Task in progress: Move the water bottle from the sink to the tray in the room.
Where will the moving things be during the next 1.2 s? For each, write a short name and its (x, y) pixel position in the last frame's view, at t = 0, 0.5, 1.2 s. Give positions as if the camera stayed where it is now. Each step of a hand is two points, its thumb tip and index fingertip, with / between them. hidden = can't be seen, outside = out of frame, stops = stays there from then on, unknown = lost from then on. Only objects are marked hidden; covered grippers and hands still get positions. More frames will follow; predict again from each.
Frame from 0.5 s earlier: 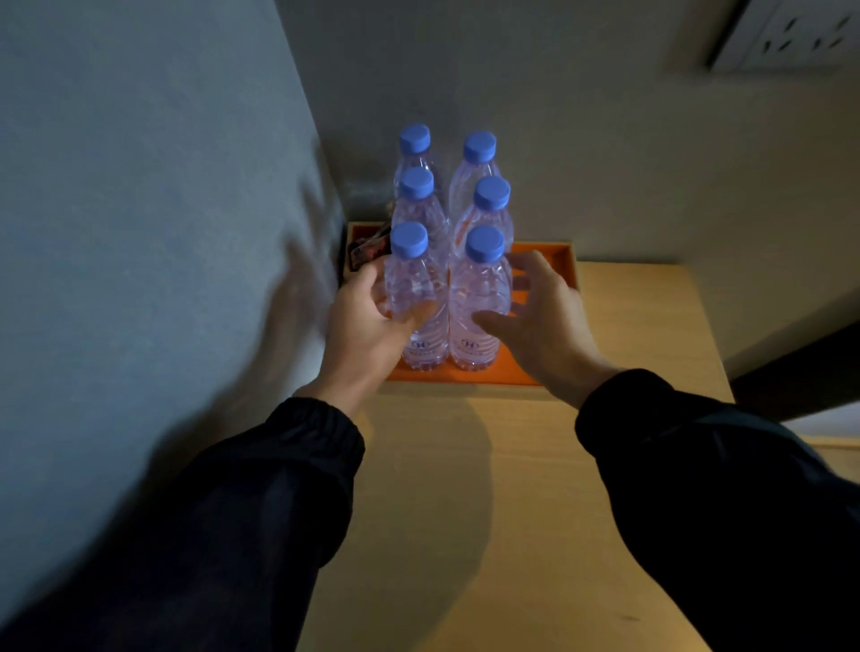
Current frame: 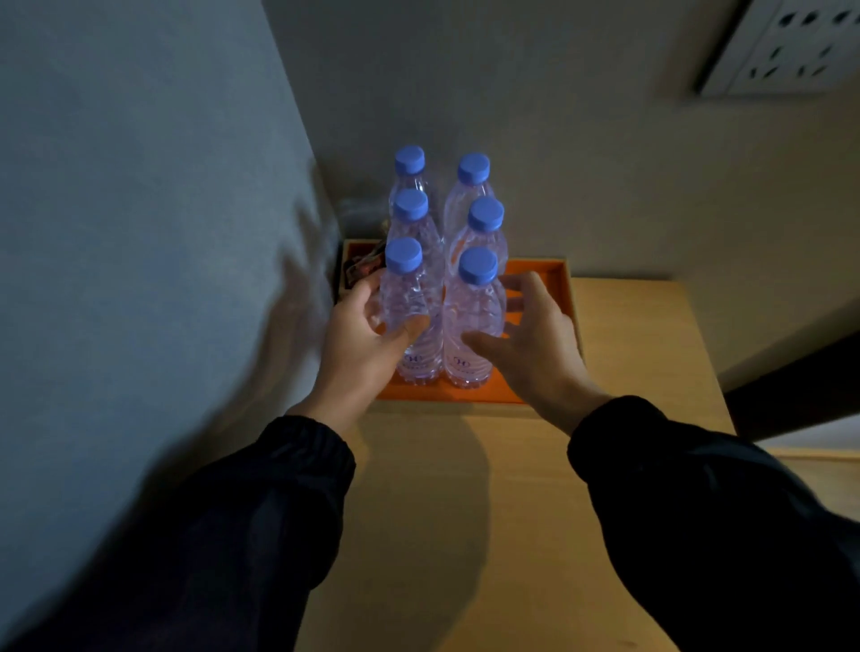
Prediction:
right hand: (459, 333)/(493, 280) (440, 330)/(481, 237) (439, 326)/(497, 247)

